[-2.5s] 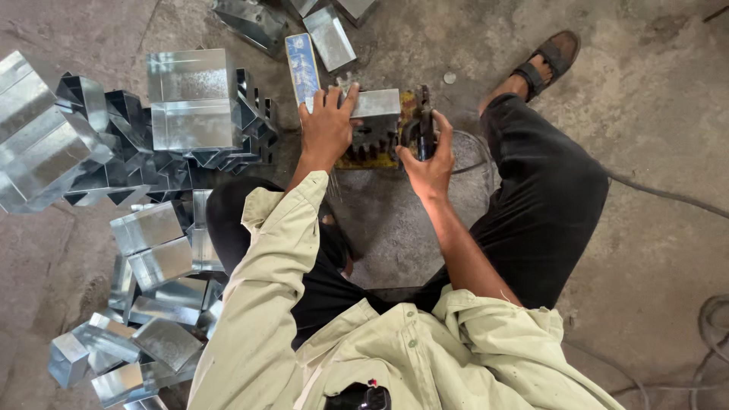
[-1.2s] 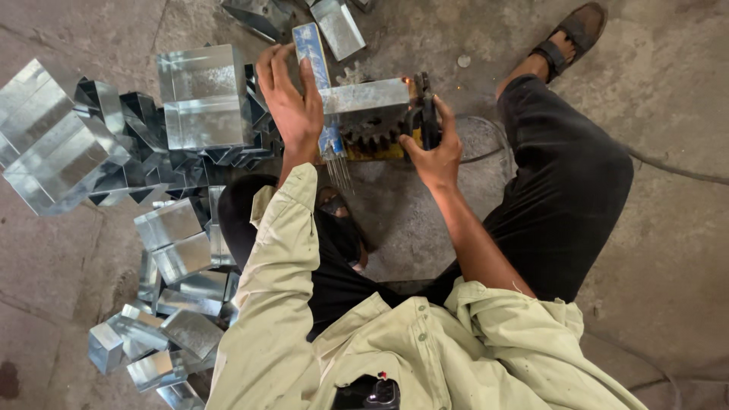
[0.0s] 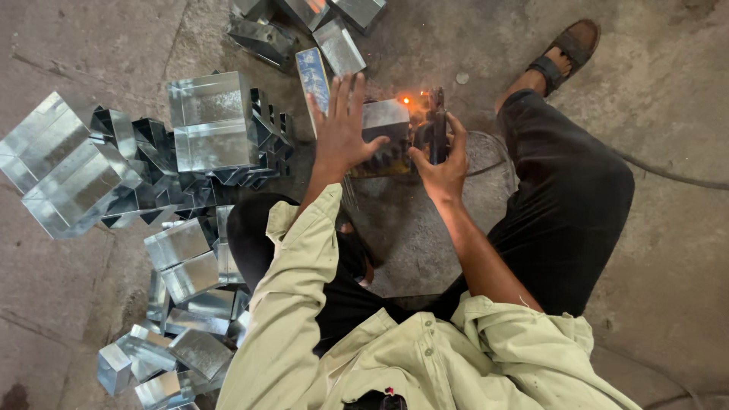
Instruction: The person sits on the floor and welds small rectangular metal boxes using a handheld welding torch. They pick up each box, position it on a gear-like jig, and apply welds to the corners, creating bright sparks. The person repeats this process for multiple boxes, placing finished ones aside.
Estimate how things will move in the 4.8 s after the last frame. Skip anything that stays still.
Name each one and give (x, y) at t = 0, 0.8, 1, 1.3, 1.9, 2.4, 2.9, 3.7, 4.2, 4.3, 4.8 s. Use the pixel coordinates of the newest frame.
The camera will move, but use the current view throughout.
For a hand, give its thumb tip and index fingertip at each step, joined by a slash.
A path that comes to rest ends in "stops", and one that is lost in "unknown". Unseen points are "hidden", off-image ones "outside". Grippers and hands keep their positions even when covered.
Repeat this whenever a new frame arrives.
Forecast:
black welding electrode holder: (437, 129) (437, 132) (434, 134) (430, 138) (429, 143) (431, 143) (454, 131) (443, 134) (430, 137) stops
small rectangular sheet-metal box: (367, 120) (357, 108) (361, 109) (363, 106) (364, 108) (363, 109) (366, 108) (364, 122) (378, 129) (370, 131) (370, 131)
left hand: (389, 142)/(355, 74) (351, 107)/(351, 106) (361, 110)/(361, 114) (358, 109)/(365, 128) (311, 100)/(327, 116) (314, 104)/(330, 120) (354, 116)/(367, 127) (376, 114)/(382, 103) (368, 101)/(366, 87) (354, 92)/(352, 78) (305, 87)/(287, 62)
right hand: (412, 151)/(448, 115) (414, 153)/(449, 118) (411, 155)/(445, 120) (408, 159)/(438, 122) (409, 160)/(425, 130) (409, 162)/(432, 126) (430, 149)/(464, 117) (420, 154)/(454, 119) (408, 157)/(438, 118) (408, 157)/(438, 118) (408, 159)/(429, 119)

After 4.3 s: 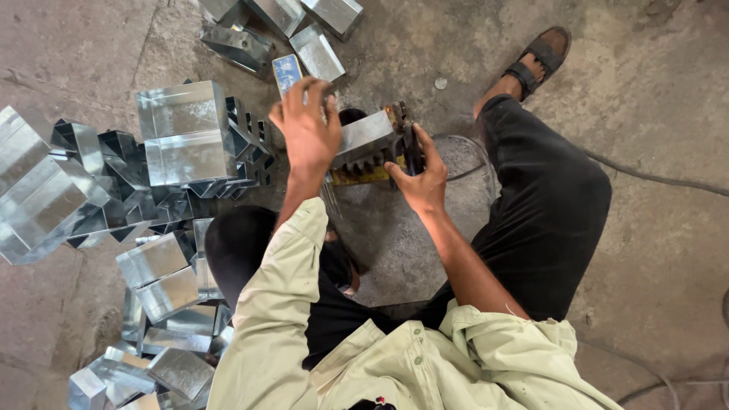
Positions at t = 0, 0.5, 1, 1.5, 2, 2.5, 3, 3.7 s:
small rectangular sheet-metal box: (354, 137) (354, 137) (354, 137) (351, 137) (339, 113) (333, 115) stops
left hand: (331, 99)/(329, 85) (280, 96)/(260, 70) (278, 91)/(261, 67) (361, 151)/(351, 126) (334, 113)/(334, 110) (333, 114)/(338, 135) (285, 103)/(293, 126) (293, 118)/(306, 136)

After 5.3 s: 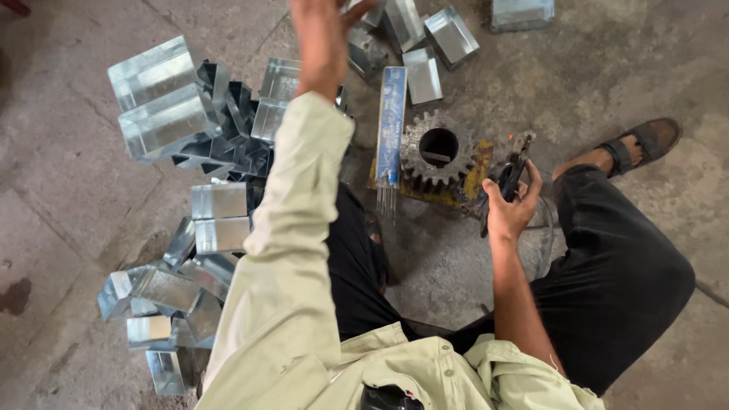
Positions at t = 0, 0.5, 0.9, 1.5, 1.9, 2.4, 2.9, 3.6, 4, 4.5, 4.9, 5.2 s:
black welding electrode holder: (510, 177) (494, 177) (495, 179) (508, 172) (499, 194) (516, 163) (514, 155) (518, 155) (514, 156) (516, 156) (514, 157) (525, 158)
small rectangular sheet-metal box: hidden (268, 228) (267, 225) (237, 229) (361, 112) (462, 120) (464, 128) stops
left hand: outside (265, 232)/(249, 226) (301, 227)/(294, 216) (247, 236)/(248, 229) (381, 131)/(365, 98) (463, 146)/(482, 105) (420, 78)/(417, 59) (416, 77)/(419, 72) (416, 77)/(419, 71) (417, 75)/(421, 71) (417, 74)/(421, 71) (416, 73)/(418, 63)
right hand: (488, 178)/(527, 160) (484, 179)/(516, 157) (484, 180)/(516, 159) (491, 178)/(527, 158) (523, 172)/(510, 172) (489, 168)/(538, 151) (479, 165)/(529, 143) (486, 166)/(536, 144) (482, 166)/(528, 145) (482, 168)/(527, 143) (482, 168)/(527, 142) (494, 167)/(542, 148)

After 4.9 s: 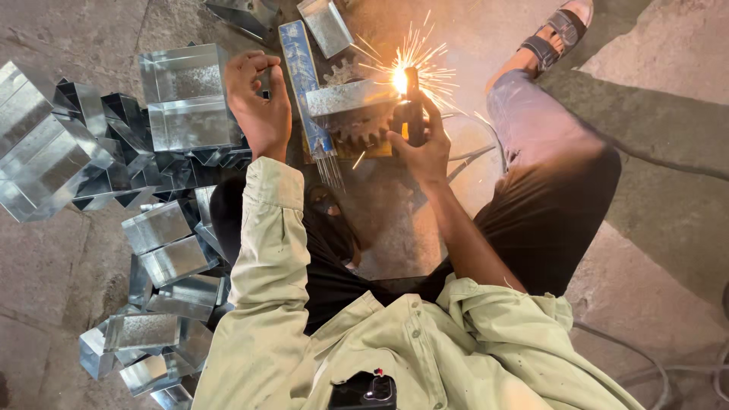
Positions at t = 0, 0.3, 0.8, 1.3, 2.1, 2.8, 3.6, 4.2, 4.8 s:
black welding electrode holder: (413, 112) (426, 107) (428, 108) (452, 110) (454, 108) (453, 108) (427, 114) (405, 109) (406, 108)
small rectangular sheet-metal box: (354, 102) (354, 102) (361, 94) (365, 57) (306, 65) (314, 35) (337, 81) stops
left hand: (274, 68)/(276, 64) (273, 68)/(268, 57) (365, 110)/(351, 69) (343, 98)/(331, 63) (322, 91)/(328, 66) (322, 88)/(298, 64) (334, 83)/(330, 82) (335, 84)/(345, 91) (338, 84)/(343, 95)
right hand: (389, 135)/(420, 92) (401, 128)/(437, 91) (404, 127)/(443, 91) (429, 117)/(475, 94) (437, 115)/(479, 93) (433, 118)/(474, 93) (404, 134)/(443, 94) (382, 131)/(412, 88) (384, 130)/(413, 89)

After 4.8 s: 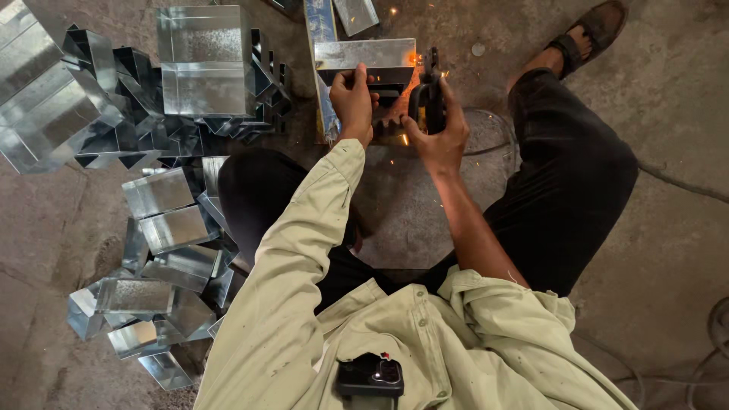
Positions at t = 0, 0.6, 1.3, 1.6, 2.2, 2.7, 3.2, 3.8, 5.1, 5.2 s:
black welding electrode holder: (432, 98) (432, 101) (443, 98) (448, 98) (459, 112) (463, 119) (461, 121) (462, 128) (467, 106) (466, 104)
thin welding rod: hidden hidden hidden hidden hidden hidden hidden hidden (384, 231) (406, 222)
left hand: (361, 65)/(365, 77) (362, 65)/(367, 76) (365, 64)/(368, 72) (362, 63)/(367, 65) (383, 98)/(394, 85) (325, 142)/(313, 138) (337, 162)/(328, 155) (351, 194)/(345, 191) (387, 206)/(388, 193) (415, 197)/(418, 179)
right hand: (406, 119)/(442, 79) (405, 123)/(440, 80) (417, 114)/(454, 78) (427, 116)/(463, 79) (456, 120)/(475, 88) (458, 110)/(468, 102) (460, 111)/(467, 108) (468, 110)/(473, 112) (454, 125)/(462, 124) (453, 124)/(464, 124)

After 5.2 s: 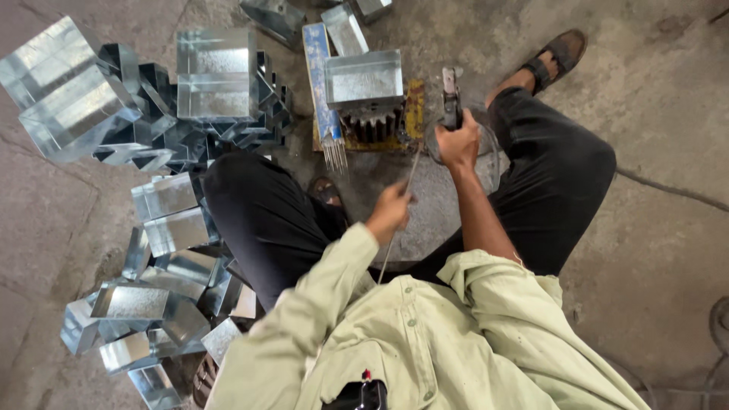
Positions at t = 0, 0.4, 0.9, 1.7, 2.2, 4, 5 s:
black welding electrode holder: (451, 107) (451, 99) (443, 83) (439, 81) (439, 84) (456, 145) (453, 149)
thin welding rod: (398, 216) (368, 13) (351, 47) (348, 44) (340, 45) (428, 104) (425, 110)
left hand: (406, 192)/(409, 177) (369, 30)/(371, 7) (384, 45)/(385, 37) (381, 46)/(382, 35) (379, 46)/(382, 33) (323, 3)/outside unknown
right hand: (440, 124)/(450, 125) (444, 116)/(452, 113) (441, 107)/(431, 93) (435, 106)/(426, 96) (430, 105)/(427, 98) (439, 170)/(469, 124) (438, 172)/(467, 128)

